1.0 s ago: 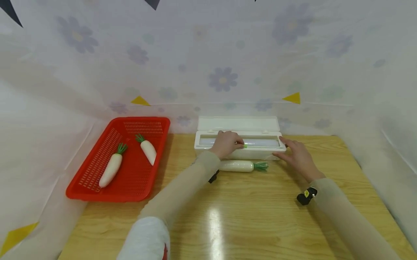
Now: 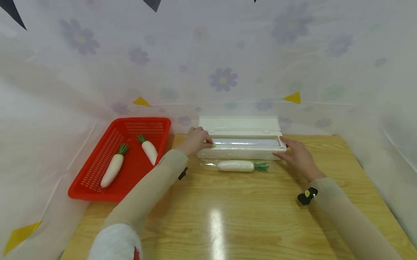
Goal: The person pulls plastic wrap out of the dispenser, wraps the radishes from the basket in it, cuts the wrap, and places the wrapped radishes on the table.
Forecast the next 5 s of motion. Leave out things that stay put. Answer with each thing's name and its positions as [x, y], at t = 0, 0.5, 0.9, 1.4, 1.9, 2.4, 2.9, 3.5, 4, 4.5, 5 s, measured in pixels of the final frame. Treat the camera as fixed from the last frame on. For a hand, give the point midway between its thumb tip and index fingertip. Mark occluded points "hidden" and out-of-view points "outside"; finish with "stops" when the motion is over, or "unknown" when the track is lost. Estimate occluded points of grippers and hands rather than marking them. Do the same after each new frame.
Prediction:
white radish with green leaves: [240, 166] [240, 166] [240, 166] [240, 166] [241, 167] [241, 167] [240, 166] [240, 170] [240, 179] [239, 191] [238, 189]
green slide cutter: [214, 145] [202, 145] [199, 145] stops
sheet of clear plastic wrap: [237, 163] [237, 163] [237, 163] [237, 163] [239, 164] [240, 164] [240, 164] [239, 166] [239, 174] [239, 184] [237, 184]
left hand: [216, 147] [203, 146] [200, 146] [202, 143] [230, 162] [238, 166] [233, 164] [231, 166] [234, 173] [235, 187] [235, 188]
right hand: [281, 146] [280, 146] [280, 145] [286, 139] [258, 161] [248, 166] [248, 166] [246, 169] [247, 176] [248, 189] [247, 189]

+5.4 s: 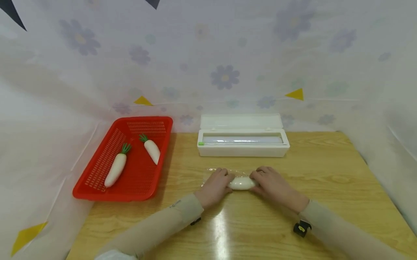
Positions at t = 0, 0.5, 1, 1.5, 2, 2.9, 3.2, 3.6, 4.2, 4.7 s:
white radish with green leaves: [242, 183] [242, 180] [241, 178] [241, 175] [241, 172] [241, 170] [241, 171] [243, 180] [244, 185] [243, 182]
sheet of clear plastic wrap: [242, 180] [242, 178] [240, 177] [240, 175] [239, 172] [240, 170] [239, 171] [242, 180] [242, 185] [242, 182]
left hand: [236, 184] [235, 181] [232, 178] [231, 174] [229, 174] [229, 172] [229, 172] [230, 181] stops
right hand: [252, 185] [252, 179] [253, 179] [254, 175] [253, 172] [253, 172] [253, 172] [255, 181] [256, 186] [255, 182]

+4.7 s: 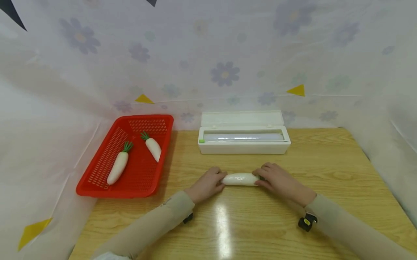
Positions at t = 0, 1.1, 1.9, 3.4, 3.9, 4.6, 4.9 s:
left hand: [229, 181] [228, 175] [226, 181] [222, 176] [223, 179] [229, 173] [231, 171]

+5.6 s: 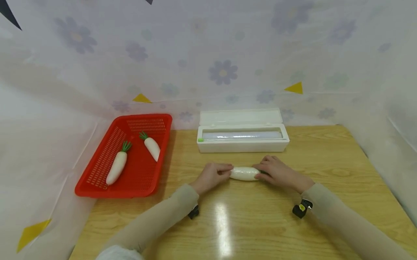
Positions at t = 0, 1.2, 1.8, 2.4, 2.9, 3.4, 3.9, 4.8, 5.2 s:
white radish with green leaves: [246, 173] [247, 173] [243, 172] [242, 171] [242, 170] [242, 171] [242, 172] [243, 180] [245, 182]
sheet of clear plastic wrap: [245, 173] [247, 173] [243, 172] [242, 171] [242, 170] [242, 171] [242, 172] [243, 180] [245, 182]
left hand: [235, 170] [234, 174] [229, 171] [229, 171] [229, 171] [229, 171] [229, 171] [232, 183] [238, 187]
right hand: [256, 172] [272, 168] [274, 170] [274, 166] [272, 165] [271, 163] [269, 165] [270, 171] [272, 174]

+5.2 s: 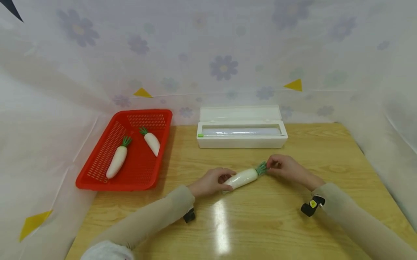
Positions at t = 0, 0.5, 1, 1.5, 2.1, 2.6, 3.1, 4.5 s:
white radish with green leaves: [244, 178] [244, 179] [246, 182] [252, 184] [253, 185] [250, 185] [251, 185] [301, 163]
sheet of clear plastic wrap: [244, 178] [244, 180] [245, 182] [250, 185] [251, 185] [249, 185] [249, 185] [297, 164]
left hand: [237, 183] [238, 181] [242, 182] [248, 184] [245, 183] [225, 172] [219, 170] [207, 166]
right hand: [270, 170] [265, 166] [259, 177] [256, 178] [255, 183] [251, 182] [249, 181] [301, 164]

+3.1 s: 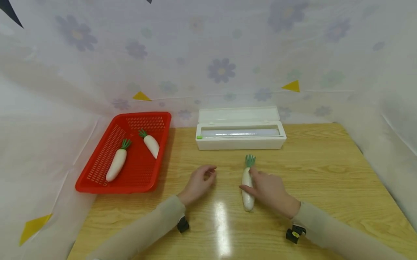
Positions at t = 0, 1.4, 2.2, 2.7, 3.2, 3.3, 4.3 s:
white radish with green leaves: [248, 186] [297, 163] [336, 144] [336, 139] [334, 141] [334, 141] [327, 136]
sheet of clear plastic wrap: [248, 186] [296, 164] [335, 145] [336, 140] [333, 142] [333, 142] hidden
left hand: [218, 171] [207, 167] [208, 168] [209, 168] [209, 169] [209, 169] [213, 153]
right hand: [248, 181] [299, 164] [341, 144] [341, 140] [339, 140] [339, 140] [305, 129]

